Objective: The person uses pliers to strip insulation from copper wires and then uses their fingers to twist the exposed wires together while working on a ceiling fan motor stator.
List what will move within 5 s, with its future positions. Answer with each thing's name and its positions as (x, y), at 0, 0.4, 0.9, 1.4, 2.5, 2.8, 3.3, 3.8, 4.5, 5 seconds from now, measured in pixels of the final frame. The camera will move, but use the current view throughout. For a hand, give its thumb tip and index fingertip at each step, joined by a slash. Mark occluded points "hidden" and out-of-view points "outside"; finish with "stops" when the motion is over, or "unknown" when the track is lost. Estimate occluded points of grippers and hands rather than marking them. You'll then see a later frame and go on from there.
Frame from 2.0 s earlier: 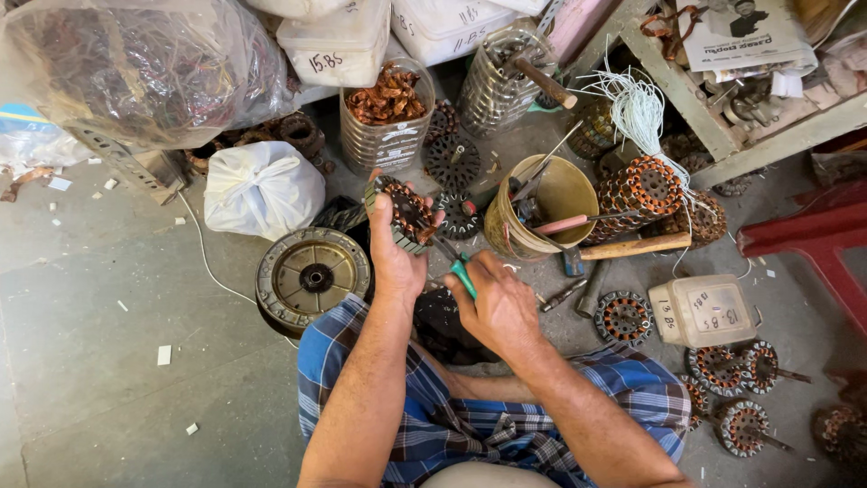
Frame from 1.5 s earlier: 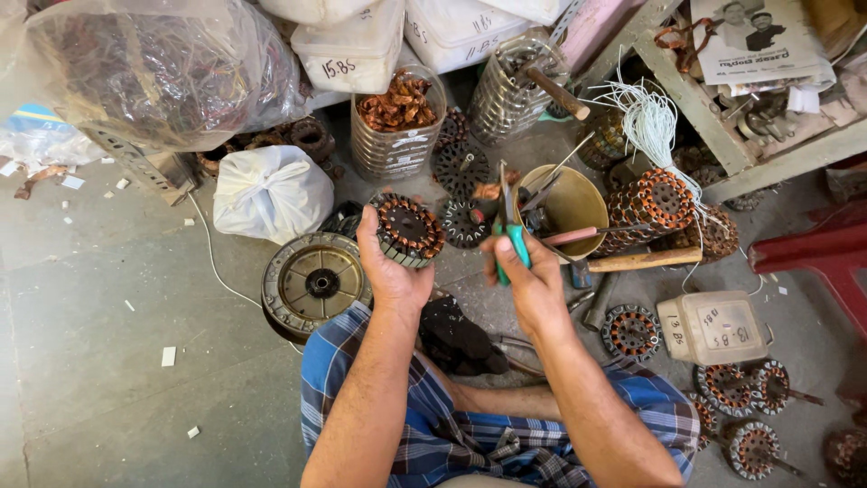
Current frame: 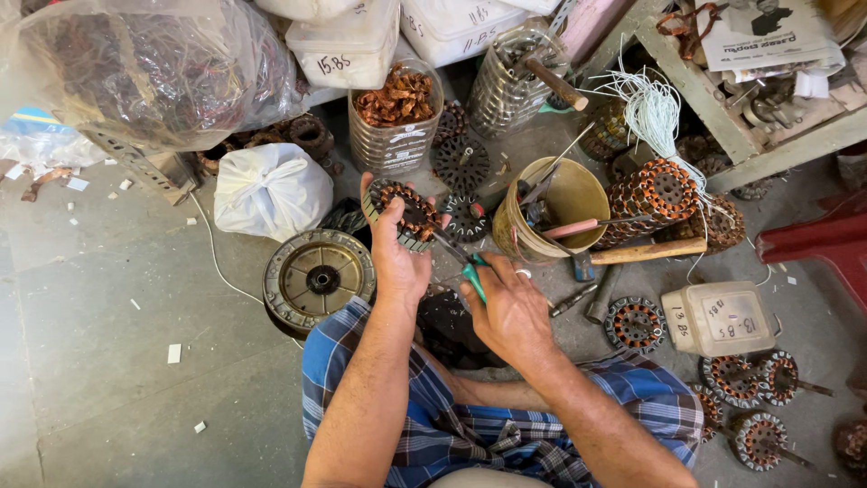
green-handled pliers: (469, 264) (471, 264) (464, 269) (481, 124) (472, 247) (473, 249) (475, 253) (457, 265) (459, 267) (490, 192)
copper wire clump: hidden hidden (436, 216) (456, 71) hidden hidden hidden hidden hidden hidden
copper wire clump: hidden hidden hidden hidden hidden hidden hidden hidden (426, 225) (472, 143)
left hand: (394, 205)/(368, 175) (402, 205)/(365, 176) (395, 210)/(378, 174) (382, 203)/(370, 180) (380, 202)/(361, 174) (384, 203)/(363, 171) (395, 207)/(369, 168) (402, 205)/(365, 171) (402, 209)/(370, 166) (374, 201)/(365, 188)
right hand: (465, 286)/(478, 275) (468, 286)/(480, 275) (481, 261)/(477, 291) (477, 147)/(479, 141) (490, 267)/(481, 252) (499, 269)/(486, 255) (494, 276)/(490, 260) (456, 287)/(468, 279) (454, 279)/(461, 291) (478, 206)/(472, 210)

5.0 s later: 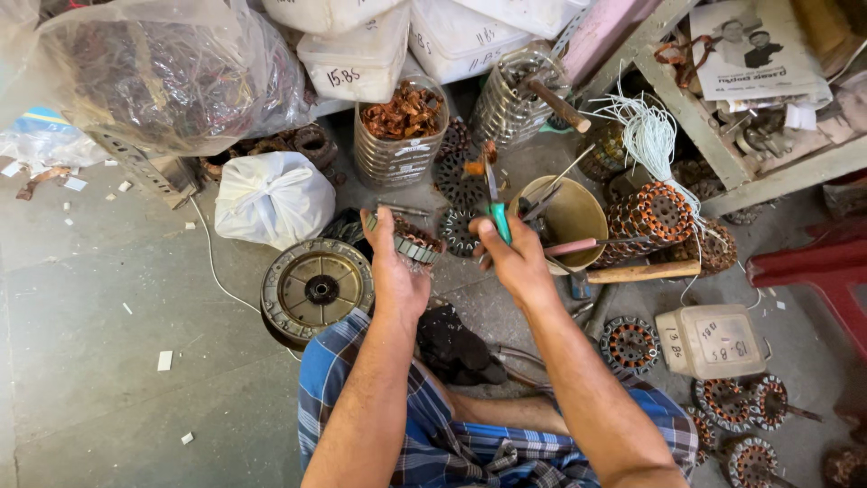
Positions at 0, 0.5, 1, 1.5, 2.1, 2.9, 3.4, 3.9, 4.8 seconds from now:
copper-wound fan stator: (405, 239) (410, 221) (400, 229) (400, 228) (399, 229) (409, 231) (397, 229) (391, 223) (388, 223)
green-handled pliers: (496, 209) (493, 214) (491, 218) (478, 269) (461, 291) (479, 269) (442, 100) (471, 135) (459, 285)
copper wire clump: hidden hidden hidden hidden hidden (470, 223) (408, 78) hidden hidden
left hand: (384, 214)/(373, 201) (367, 204)/(387, 187) (358, 211)/(372, 191) (374, 213)/(375, 188) (387, 214)/(367, 189) (368, 216)/(386, 185) (357, 205)/(400, 193) (356, 206)/(361, 186) (383, 214)/(360, 185)
right hand: (484, 222)/(478, 226) (445, 140)/(450, 132) (510, 240)/(497, 221) (501, 292)/(494, 277) (457, 310)/(463, 307) (493, 266)/(482, 292) (451, 121)/(454, 118) (487, 166)/(482, 151) (464, 303)/(472, 303)

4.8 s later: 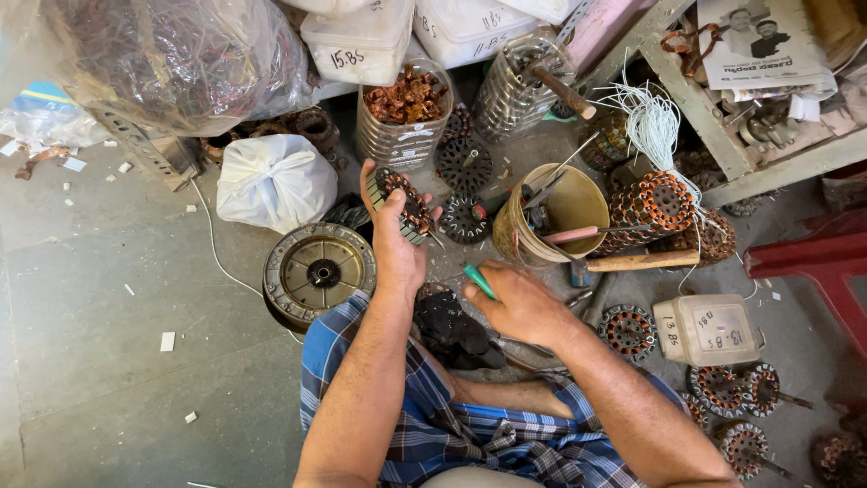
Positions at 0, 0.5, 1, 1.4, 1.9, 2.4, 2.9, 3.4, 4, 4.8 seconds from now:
green-handled pliers: (469, 270) (462, 269) (463, 269) (470, 266) (492, 167) (448, 110) (484, 217) (485, 247) (472, 267) (464, 276)
copper wire clump: hidden hidden (431, 226) (441, 216) (466, 127) hidden hidden hidden hidden hidden
left hand: (395, 195)/(371, 165) (392, 198)/(366, 172) (406, 202)/(369, 167) (394, 201)/(386, 163) (371, 195)/(389, 179) (362, 183)/(373, 165) (370, 190)/(371, 169) (381, 195)/(373, 171) (394, 199)/(369, 168) (403, 201)/(372, 164)
right hand: (474, 288)/(481, 288) (463, 291)/(475, 280) (463, 289)/(473, 281) (470, 271)/(472, 297) (483, 185)/(477, 179) (461, 131)/(466, 124) (501, 238)/(488, 216) (506, 267)/(495, 250) (477, 288)/(481, 284) (460, 294)/(463, 292)

